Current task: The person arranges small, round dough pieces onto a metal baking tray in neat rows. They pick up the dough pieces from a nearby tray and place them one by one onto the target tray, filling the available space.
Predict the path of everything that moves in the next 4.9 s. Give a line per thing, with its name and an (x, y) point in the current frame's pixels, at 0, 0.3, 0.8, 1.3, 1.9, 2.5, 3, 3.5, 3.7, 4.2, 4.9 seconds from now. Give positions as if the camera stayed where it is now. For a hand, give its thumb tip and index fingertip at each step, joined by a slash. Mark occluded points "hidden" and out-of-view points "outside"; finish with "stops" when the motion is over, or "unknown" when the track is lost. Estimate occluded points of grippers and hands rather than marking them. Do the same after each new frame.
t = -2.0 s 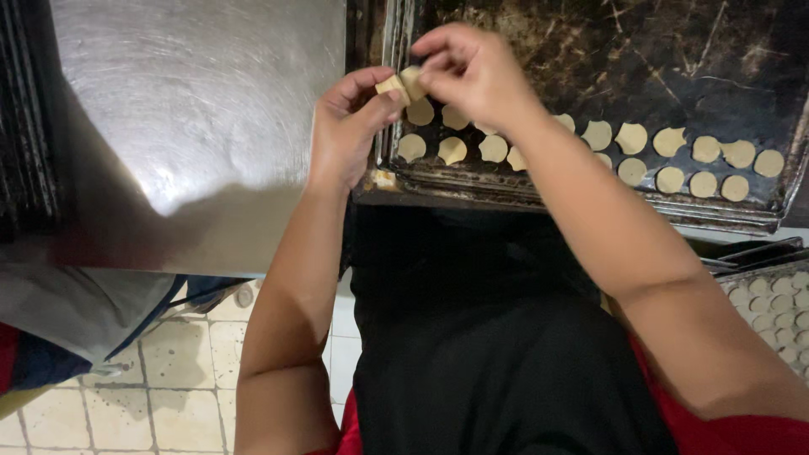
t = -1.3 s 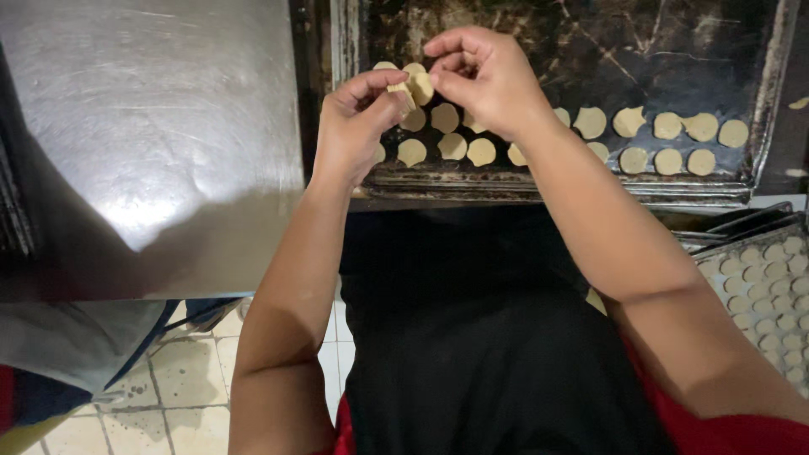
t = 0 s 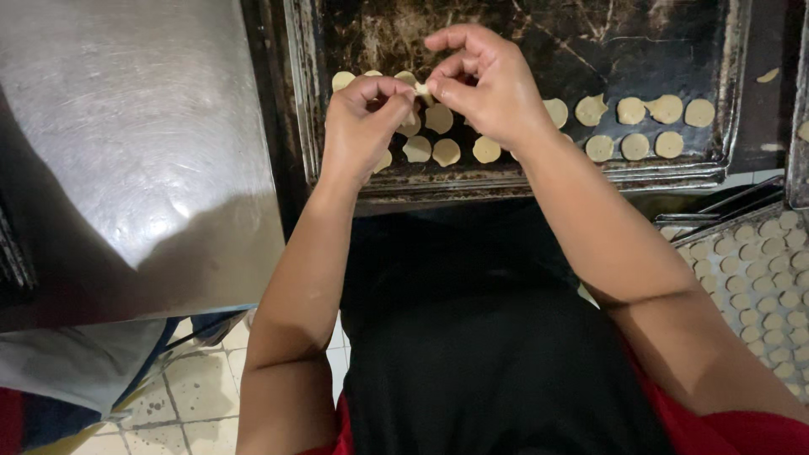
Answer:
stack of dough rounds: (415, 91) (403, 98) (440, 89) (465, 85) (510, 76) (526, 72) (499, 79) (531, 76) (529, 79) (527, 75) hidden
left hand: (407, 94)/(410, 98) (403, 94)/(409, 81) (432, 84)/(439, 69) (462, 76)/(469, 65) (502, 77)/(507, 52) (514, 72)/(520, 51) (510, 86)/(510, 56) (523, 86)/(514, 34) (516, 85)/(507, 34) (519, 84)/(506, 25) (539, 101)/(553, 88)
right hand: (430, 84)/(429, 44) (453, 72)/(461, 26) (461, 70)/(462, 36) (496, 74)/(494, 38) (529, 69)/(534, 28) (547, 77)/(561, 32) (563, 79)/(541, 48) (550, 76)/(566, 26) (544, 81)/(566, 21) (545, 77)/(564, 19) (597, 50)/outside

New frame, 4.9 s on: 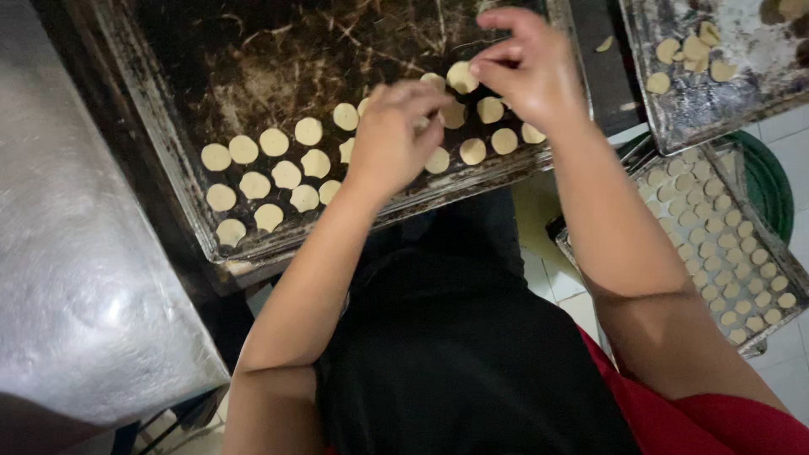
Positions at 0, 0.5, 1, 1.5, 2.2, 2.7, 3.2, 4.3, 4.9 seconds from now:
stack of dough rounds: hidden hidden hidden outside (432, 86) (437, 82) (476, 69) (468, 59) (417, 62)
left hand: (435, 125)/(444, 110) (438, 143)/(438, 128) (415, 138)/(415, 120) (411, 127)/(416, 104) (443, 90)/(442, 57) (444, 81)/(446, 57) (476, 68)/(483, 42) (466, 53)/(472, 35) (412, 59)/(420, 35)
right hand: (477, 66)/(484, 17) (501, 55)/(525, 3) (642, 42)/(656, 22) outside (476, 61)/(481, 21) (488, 64)/(492, 18) (505, 65)/(510, 27) (497, 50)/(508, 14) (517, 33)/outside

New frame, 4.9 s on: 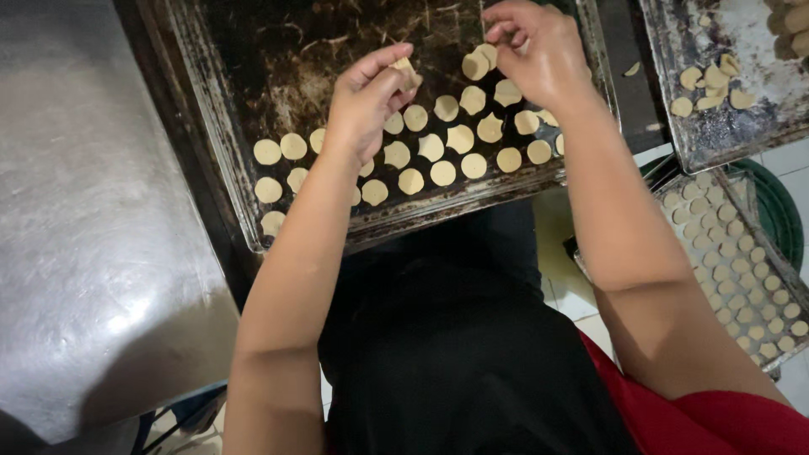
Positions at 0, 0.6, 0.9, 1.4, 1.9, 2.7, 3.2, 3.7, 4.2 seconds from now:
stack of dough rounds: (404, 73) (439, 89) (436, 78) (417, 76) (376, 94) (312, 109) (277, 136) (229, 149) (229, 131)
round dough piece: hidden hidden hidden hidden hidden hidden hidden (256, 124) (272, 140)
left hand: (400, 70)/(407, 49) (438, 81)/(443, 73) (432, 77)/(435, 59) (417, 81)/(418, 68) (372, 89)/(374, 77) (308, 112)/(309, 98) (268, 137)/(270, 119) (219, 145)/(221, 126) (218, 135)/(209, 114)
right hand: (497, 49)/(481, 16) (491, 66)/(483, 27) (479, 69)/(470, 31) (439, 70)/(434, 43) (420, 73)/(416, 40) (323, 104)/(313, 80) (288, 120)/(279, 97) (258, 124)/(243, 94) (240, 123)/(221, 90)

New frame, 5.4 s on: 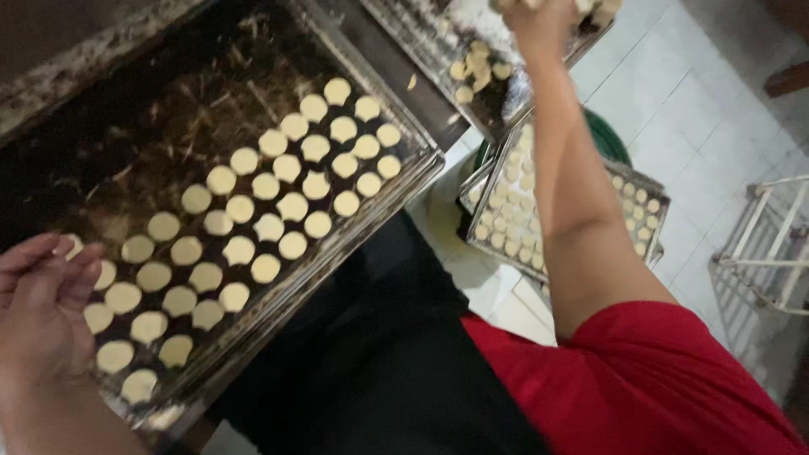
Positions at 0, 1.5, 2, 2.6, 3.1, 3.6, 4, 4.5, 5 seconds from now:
stack of dough rounds: hidden (110, 221) (131, 204) (175, 167) (214, 143) (225, 131) (243, 117) (261, 99) (277, 82)
left hand: (64, 261)/(56, 244) (110, 227)/(95, 208) (124, 209)/(121, 192) (171, 169)/(166, 150) (216, 144)/(206, 123) (219, 129)/(218, 112) (233, 115)/(237, 96) (250, 94)/(259, 74) (265, 78)/(273, 58)

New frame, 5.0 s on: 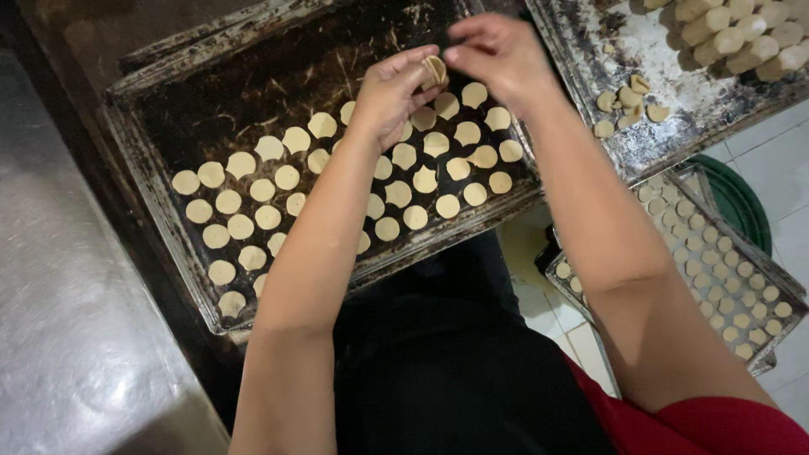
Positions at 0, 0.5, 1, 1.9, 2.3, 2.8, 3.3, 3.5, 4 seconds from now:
stack of dough rounds: (432, 71) (432, 70) (428, 60) (415, 66) (418, 58) (384, 77) (399, 71) (398, 72) (381, 86)
left hand: (427, 64)/(436, 50) (428, 64)/(437, 49) (431, 66)/(427, 43) (412, 60)/(415, 45) (412, 58)/(414, 44) (380, 69)/(383, 62) (391, 70)/(396, 77) (390, 71)/(395, 77) (373, 76)/(379, 71)
right hand: (458, 61)/(461, 34) (451, 61)/(449, 36) (447, 56)/(446, 33) (473, 42)/(477, 9) (439, 53)/(437, 26) (429, 55)/(422, 31) (411, 68)/(404, 36) (414, 68)/(411, 30) (418, 51)/(410, 25)

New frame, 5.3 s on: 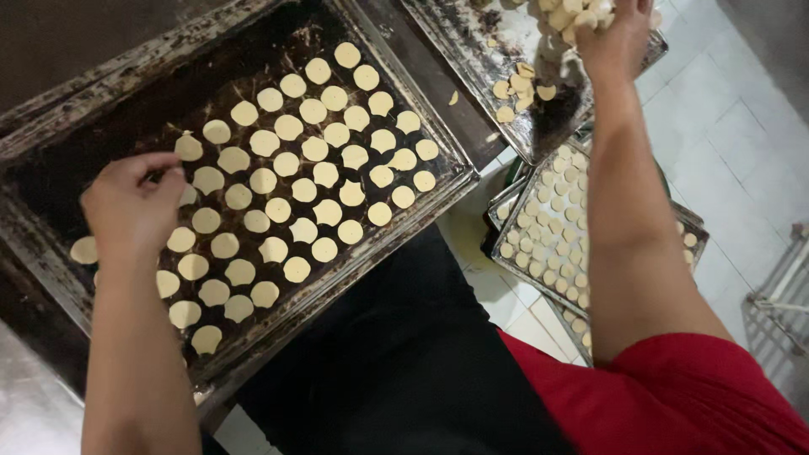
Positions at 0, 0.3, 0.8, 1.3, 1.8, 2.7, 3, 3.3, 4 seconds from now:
stack of dough rounds: (599, 16) (574, 22) (410, 70) (190, 135) (175, 155) (127, 180) (87, 190) (59, 194) (57, 170)
left hand: (178, 173)/(170, 158) (199, 167)/(195, 149) (234, 133)/(236, 113) (181, 145)/(176, 124) (181, 161)/(165, 140) (116, 183)/(115, 166) (79, 197)/(78, 180) (48, 197)/(49, 180) (53, 172)/(50, 154)
right hand: (579, 32)/outside (578, 46)/outside (246, 145)/(183, 99) (200, 136)/(177, 103) (184, 142)/(163, 111) (138, 163)/(115, 134) (104, 174)/(80, 146) (73, 176)/(58, 152) (111, 140)/(84, 104)

